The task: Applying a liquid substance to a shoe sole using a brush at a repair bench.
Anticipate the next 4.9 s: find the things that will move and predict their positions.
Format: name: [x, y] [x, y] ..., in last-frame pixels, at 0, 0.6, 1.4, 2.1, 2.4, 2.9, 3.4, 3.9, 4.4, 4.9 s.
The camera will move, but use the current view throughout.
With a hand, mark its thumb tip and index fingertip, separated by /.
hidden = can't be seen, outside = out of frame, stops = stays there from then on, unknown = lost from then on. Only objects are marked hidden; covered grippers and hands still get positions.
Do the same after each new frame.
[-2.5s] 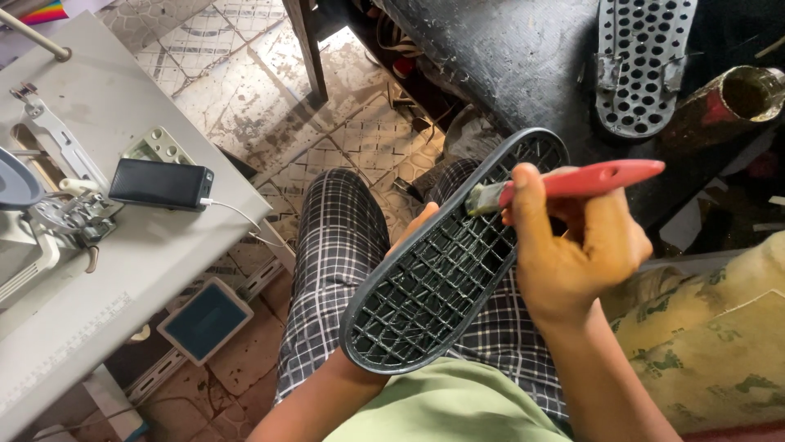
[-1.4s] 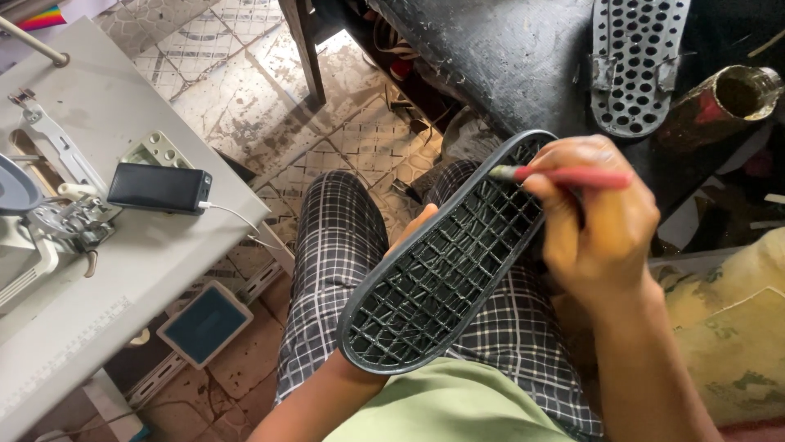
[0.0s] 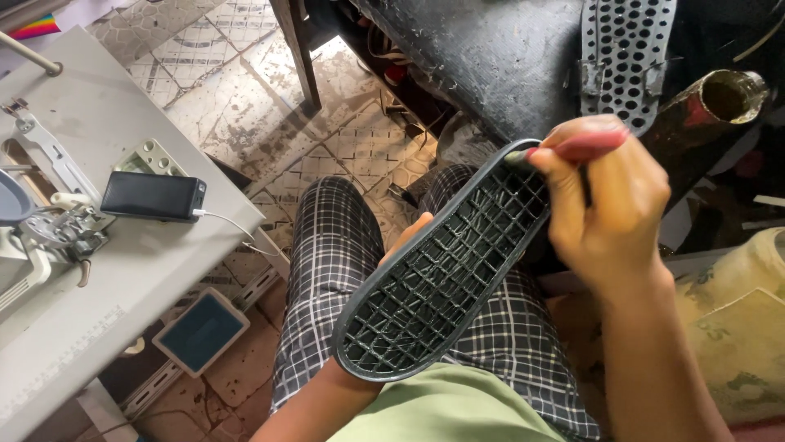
red-handled brush: [567, 149] [578, 126] [610, 113] [615, 109] [630, 117] [612, 111] [609, 125] [608, 139] [586, 144] [566, 149]
left hand: [422, 221]/[460, 228] [423, 221]/[462, 226] [433, 219]/[508, 222] [426, 224]/[476, 229] [434, 223]/[501, 228] [437, 224]/[499, 226] [429, 220]/[496, 224] [423, 213]/[495, 217] [424, 210]/[488, 217] [419, 214]/[467, 225]
right hand: [541, 137]/[559, 146] [543, 131]/[560, 138] [573, 110]/[588, 124] [590, 97]/[601, 124] [605, 106]/[606, 127] [573, 100]/[586, 121] [587, 113]/[592, 124] [572, 138]/[574, 144] [548, 145]/[554, 157] [525, 158]/[533, 163]

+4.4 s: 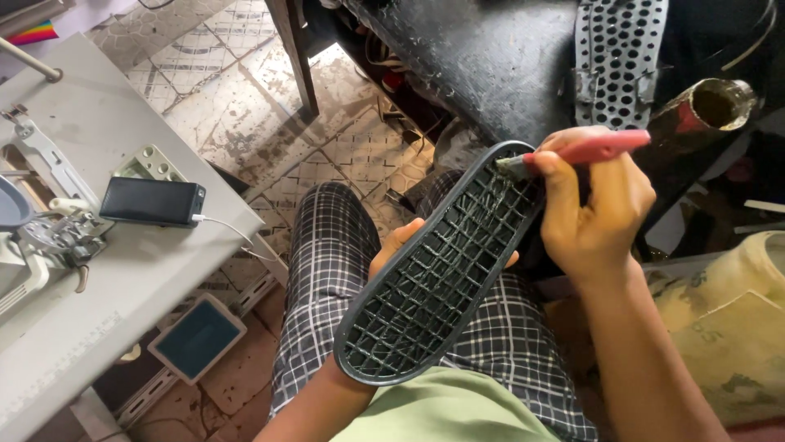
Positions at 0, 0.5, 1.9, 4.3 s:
black grid-patterned shoe sole: [442, 266] [435, 267] [419, 256] [427, 258]
red-handled brush: [574, 152] [555, 157] [496, 281] outside
left hand: [420, 217]/[482, 223] [416, 220]/[462, 231] [390, 215]/[440, 220] [401, 225]/[471, 221]
right hand: [538, 154]/[544, 165] [516, 166]/[524, 171] [479, 260]/[491, 262] outside

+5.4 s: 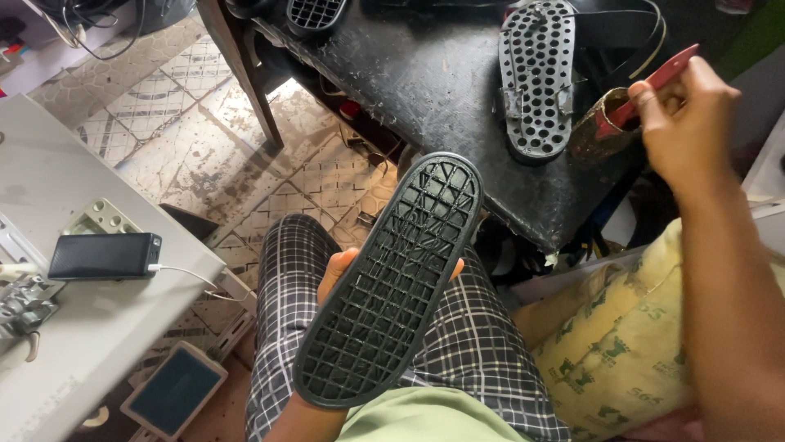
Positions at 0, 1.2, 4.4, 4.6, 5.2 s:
red-handled brush: [644, 93] [670, 82] hidden hidden [523, 173]
left hand: [355, 257]/[369, 266] [348, 260]/[355, 273] [344, 254]/[376, 257] [344, 247]/[416, 235] [356, 260]/[404, 218]

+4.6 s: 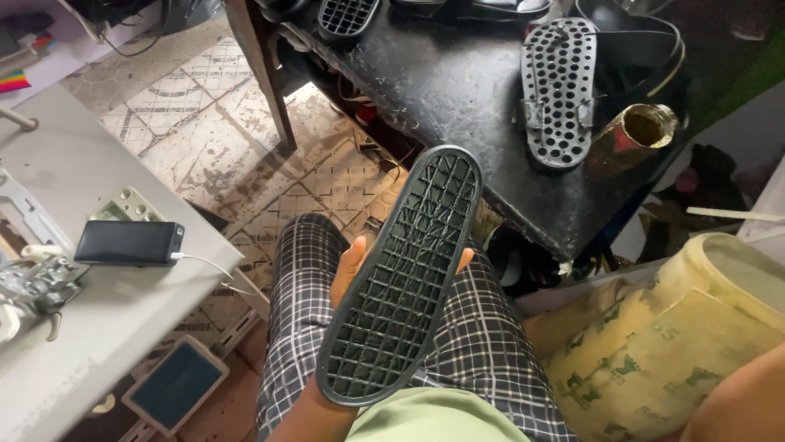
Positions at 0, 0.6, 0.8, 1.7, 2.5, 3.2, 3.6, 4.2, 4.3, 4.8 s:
black grid-patterned shoe sole: [401, 276] [412, 282] [414, 283] [413, 286] [414, 289] [410, 286] [411, 286] [408, 281] [407, 280] [402, 275]
red-handled brush: hidden [556, 173] [551, 164] [548, 162] [546, 162] [555, 178] [553, 185] [542, 209] [531, 227] [502, 253]
left hand: [367, 241]/[439, 233] [379, 255]/[427, 216] [382, 258]/[427, 219] [382, 263]/[425, 221] [382, 264]/[423, 225] [378, 261]/[420, 222] [380, 263]/[421, 221] [375, 257]/[418, 219] [373, 258]/[414, 226] [365, 250]/[408, 245]
right hand: [752, 91]/[722, 109] [543, 155]/[547, 158] [535, 149]/[541, 153] [531, 141]/[535, 151] [525, 144]/[533, 150] [540, 155]/[544, 166] [540, 159]/[547, 169] [529, 183]/[538, 193] [520, 198]/[529, 206] [490, 229]/[495, 241]

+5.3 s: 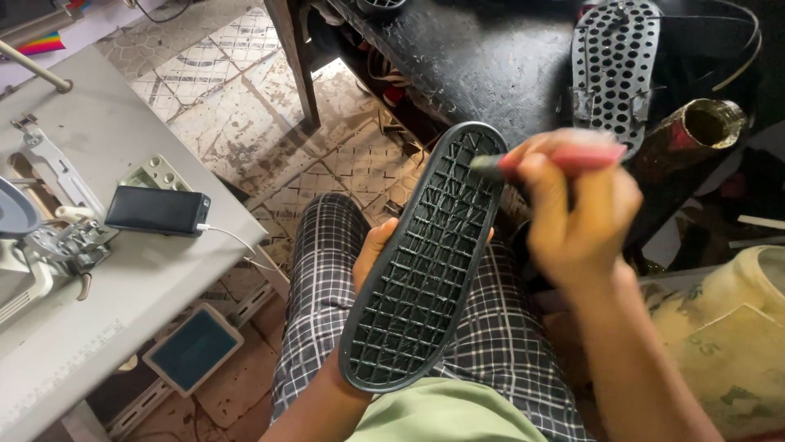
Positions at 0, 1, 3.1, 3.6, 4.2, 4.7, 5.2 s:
black grid-patterned shoe sole: [423, 258] [419, 224] [464, 71] [500, 50] [519, 49] stops
red-handled brush: [548, 160] [481, 228] outside [750, 182] [769, 186] [744, 216] [744, 241]
black grid-patterned shoe sole: [383, 4] [383, 4] [383, 4] [383, 4] [383, 4] outside outside
left hand: [394, 223]/[441, 228] [393, 189]/[432, 193] [438, 56]/[470, 53] [476, 10]/[492, 1] outside [426, 9]/outside outside
right hand: [532, 160]/[535, 158] [474, 221]/[472, 224] outside outside/[773, 195] outside/[771, 185] outside/[764, 225] outside/[765, 244]

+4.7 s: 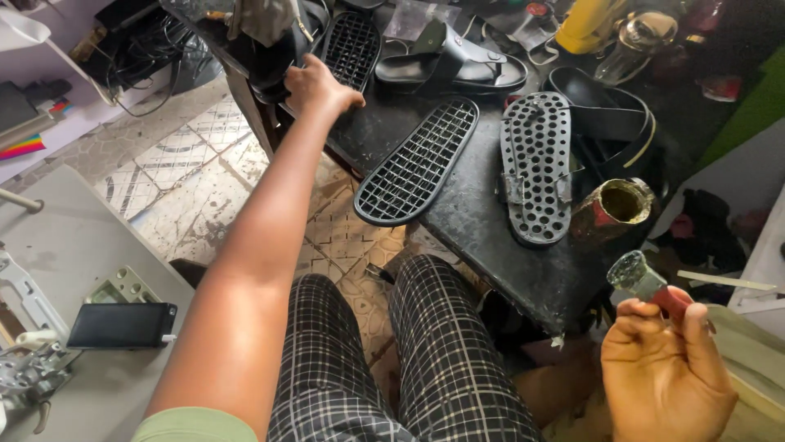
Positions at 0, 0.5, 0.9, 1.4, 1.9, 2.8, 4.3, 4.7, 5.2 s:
red-handled brush: [665, 296] [670, 319] [696, 304] [670, 170] [628, 188] [713, 160] hidden [571, 297] [502, 311]
black grid-patterned shoe sole: [350, 55] [315, 17] [264, 190] [416, 327] [440, 336] [436, 337] [430, 350] [429, 358] [431, 358]
left hand: [361, 100]/[308, 63] [314, 68]/[299, 60] [295, 262]/[312, 204] [342, 312]/[461, 304] [385, 307]/[481, 310] [385, 311]/[475, 315] [386, 314]/[457, 305] [368, 315]/[452, 309] [369, 323]/[454, 315]
right hand: [705, 310]/[683, 306] [716, 335]/[689, 324] [747, 317]/[716, 311] [677, 155]/[695, 159] [618, 185]/[644, 190] [726, 141]/[741, 139] outside [562, 295]/[543, 282] [458, 300]/[463, 284]

